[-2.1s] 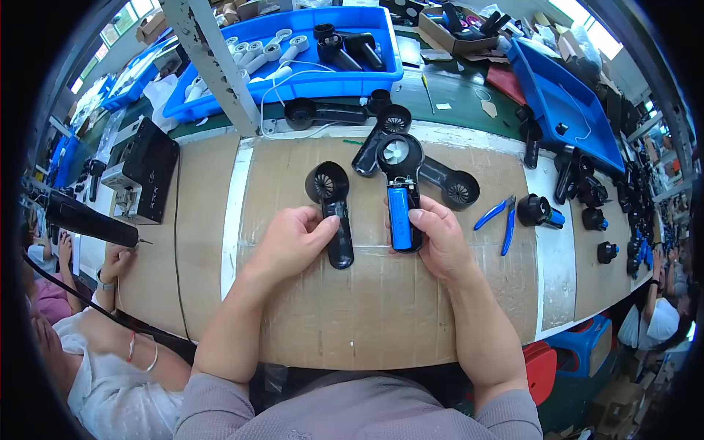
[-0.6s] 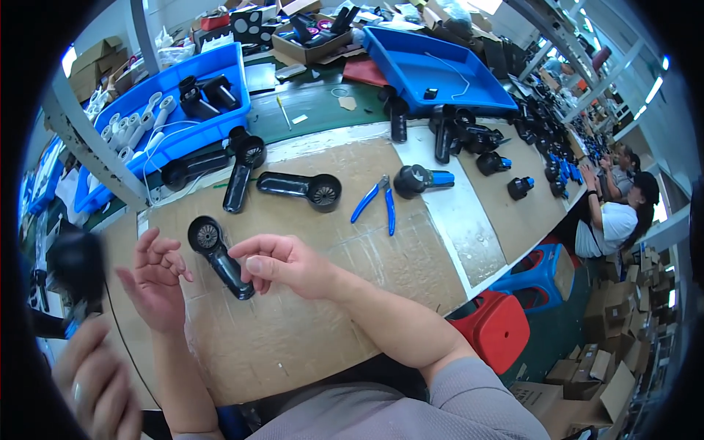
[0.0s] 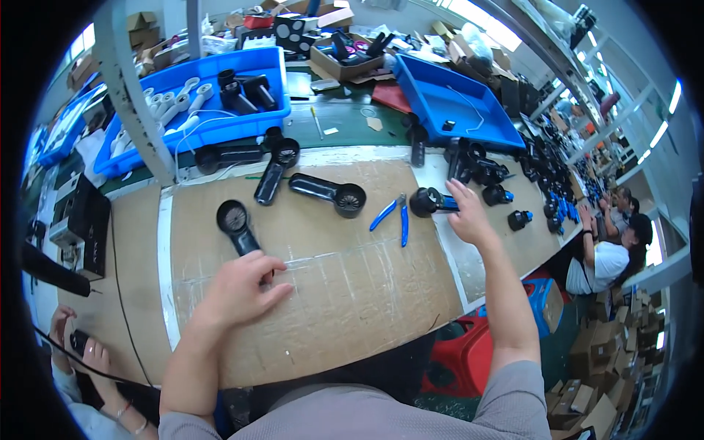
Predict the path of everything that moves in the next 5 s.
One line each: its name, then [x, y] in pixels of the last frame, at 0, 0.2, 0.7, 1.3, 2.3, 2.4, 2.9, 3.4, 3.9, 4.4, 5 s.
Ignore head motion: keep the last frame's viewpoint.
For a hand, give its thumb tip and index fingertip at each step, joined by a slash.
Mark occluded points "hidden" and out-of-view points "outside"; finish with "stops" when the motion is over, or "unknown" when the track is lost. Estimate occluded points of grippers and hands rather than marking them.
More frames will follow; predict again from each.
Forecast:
black fan shell half with grille: [241, 234] [245, 222] [195, 208] stops
black fan body with blue battery: [436, 202] [435, 202] [391, 247] [304, 288] [304, 289] [306, 288] [303, 290] [302, 289] [302, 291] [308, 288] [310, 287]
black fan shell half with grille: [329, 192] [329, 192] [329, 192] [318, 188] [414, 257] stops
left hand: [280, 282]/[280, 272] [271, 269]/[270, 257] [275, 265]/[265, 233] [295, 308]/[296, 272] [295, 309]/[299, 278] [295, 309]/[298, 278] unknown
right hand: [456, 211]/[448, 183] [454, 216]/[445, 192] [415, 267]/[410, 238] [314, 218]/[311, 185] [335, 281]/[327, 257] [324, 291]/[314, 266] [319, 299]/[307, 275] [320, 298]/[306, 276] [320, 298]/[305, 278] [320, 294]/[305, 279] [322, 289]/[312, 270]

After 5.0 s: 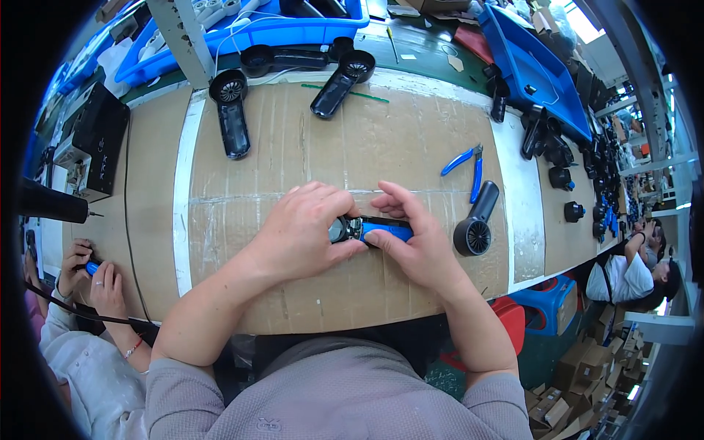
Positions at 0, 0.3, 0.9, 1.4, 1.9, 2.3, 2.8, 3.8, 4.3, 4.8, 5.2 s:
black fan body with blue battery: [366, 230] [366, 230] [364, 230] [365, 231] [363, 230] [362, 232] [360, 230] [372, 256] [373, 259] [356, 239] [348, 231]
black fan shell half with grille: [477, 220] [477, 220] [477, 220] [477, 220] [455, 237] [451, 237] [458, 233] stops
left hand: [352, 243]/[349, 217] [355, 244]/[353, 218] [350, 246]/[350, 221] [351, 241]/[349, 217] [349, 247]/[354, 212] [348, 256]/[362, 191] [337, 253]/[353, 193] [361, 265]/[367, 236] [363, 265]/[371, 238] [347, 248]/[348, 221] [348, 241]/[342, 195]
right hand: [374, 233]/[367, 207] [372, 237]/[366, 216] [368, 236]/[370, 221] [499, 199]/[491, 181] [483, 264]/[481, 234] [460, 261]/[468, 231] [464, 252]/[473, 227] [401, 282]/[393, 265] [397, 279]/[392, 264] [409, 259]/[414, 231] [465, 252]/[474, 226]

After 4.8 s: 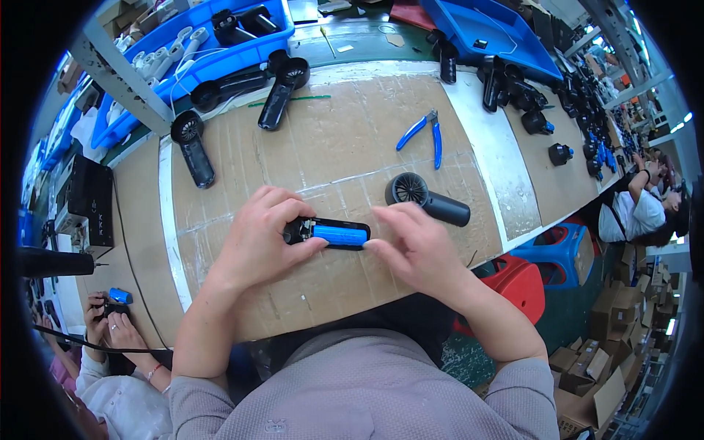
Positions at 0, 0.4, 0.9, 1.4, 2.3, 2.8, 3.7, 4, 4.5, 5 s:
black fan body with blue battery: [324, 232] [314, 227] [297, 225] [304, 233] [301, 237] [301, 241] [309, 246] [306, 248] [313, 248] [347, 237]
black fan shell half with grille: [428, 201] [428, 201] [343, 219] [310, 228] [304, 230] [304, 235] [311, 255] [308, 257] [316, 257] [351, 246]
left hand: [319, 242]/[313, 217] [316, 236]/[302, 194] [282, 258]/[271, 192] [282, 255]/[277, 195] [283, 260]/[277, 199] [293, 244]/[273, 216] [298, 280]/[277, 229] [295, 284]/[278, 235] [304, 287]/[278, 235] [333, 276]/[306, 237]
right hand: [381, 240]/[380, 212] [444, 220]/[447, 192] [371, 239]/[368, 206] [343, 246]/[335, 214] [340, 246]/[329, 215] [339, 251]/[328, 221] [348, 255]/[340, 234] [348, 256]/[339, 239] [351, 252]/[350, 234] [432, 161]/[411, 189]

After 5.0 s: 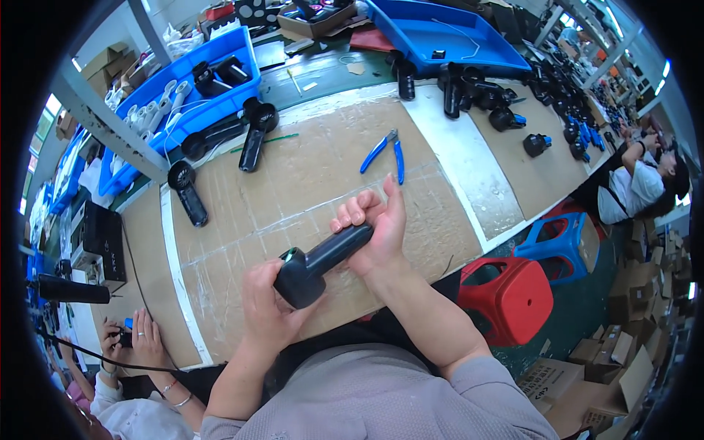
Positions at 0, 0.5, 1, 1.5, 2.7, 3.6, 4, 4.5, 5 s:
black fan body with blue battery: [320, 256] [322, 257] [324, 261] [321, 266] [290, 280] [271, 197] [254, 222] [249, 225] [263, 235]
black fan shell half with grille: [324, 264] [326, 265] [329, 268] [324, 274] [291, 284] [271, 203] [254, 229] [250, 231] [263, 242]
left hand: [316, 294]/[283, 260] [314, 294]/[287, 270] [315, 296]/[293, 278] [314, 297]/[289, 286] [243, 282]/[274, 229] [241, 229]/[225, 187] [212, 226]/[222, 199] [207, 223]/[221, 207] [219, 227]/[243, 210]
right hand: [391, 178]/[372, 206] [379, 176]/[366, 206] [388, 175]/[376, 213] [387, 179]/[376, 222] [258, 294]/[283, 303] [286, 199]/[284, 186] [278, 236]/[267, 212] [275, 237]/[265, 216] [264, 258]/[252, 214]

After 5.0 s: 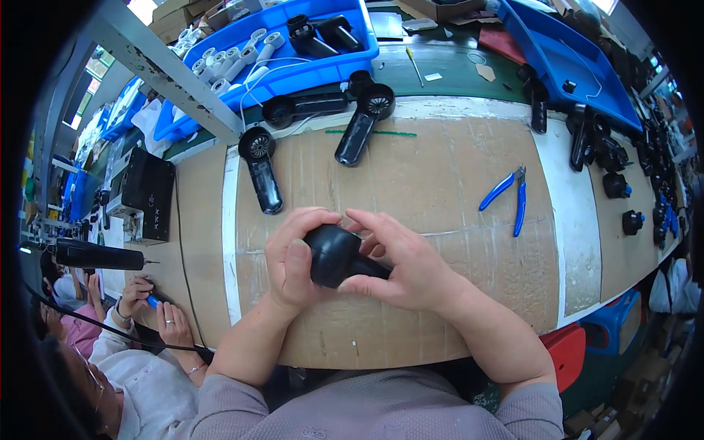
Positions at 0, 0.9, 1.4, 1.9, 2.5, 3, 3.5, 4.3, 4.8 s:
black fan body with blue battery: [354, 257] [378, 289] [356, 248] [340, 239] [349, 246] [336, 234] [338, 234] [351, 242] [365, 247]
black fan shell half with grille: [352, 265] [376, 295] [354, 254] [339, 245] [347, 252] [334, 241] [337, 240] [351, 236] [366, 236]
left hand: [303, 239]/[334, 217] [342, 274]/[369, 245] [313, 235]/[339, 213] [292, 223]/[311, 200] [319, 224]/[334, 206] [292, 222]/[309, 202] [287, 214]/[309, 199] [318, 216]/[328, 198] [363, 259]/[334, 196]
right hand: [347, 280]/[345, 225] [358, 290]/[338, 231] [355, 265]/[354, 216] [356, 258]/[356, 230] [359, 262]/[361, 242] [359, 255]/[364, 227] [363, 255]/[366, 228] [374, 245]/[376, 241] [395, 222]/[387, 233]

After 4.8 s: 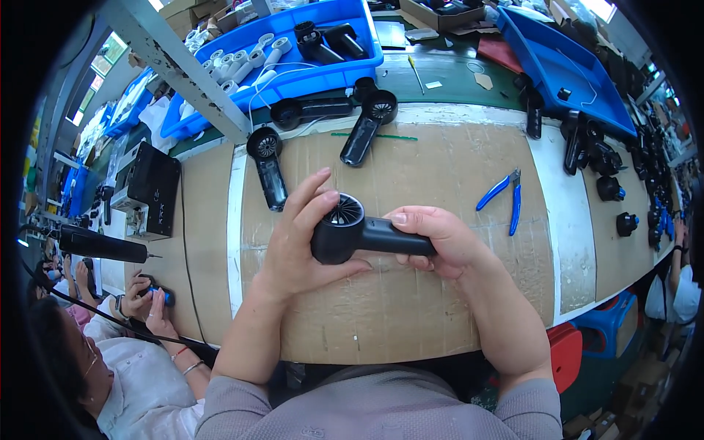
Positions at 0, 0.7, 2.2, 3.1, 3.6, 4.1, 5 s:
black fan body with blue battery: [367, 242] [355, 228] [371, 248] [384, 264] [381, 252] [363, 236] [351, 234]
black fan shell half with grille: [368, 232] [356, 220] [372, 241] [386, 258] [383, 245] [363, 228] [354, 226]
left hand: [366, 254]/[340, 192] [359, 239]/[334, 195] [377, 259]/[354, 216] [387, 269]/[372, 224] [380, 261]/[363, 211] [360, 271]/[323, 191] [336, 245]/[322, 188]
right hand: [396, 220]/[388, 230] [376, 237]/[369, 213] [372, 254]/[374, 228] [365, 249]/[377, 242] [374, 236]/[379, 223] [385, 255]/[370, 222] [371, 264]/[361, 236]

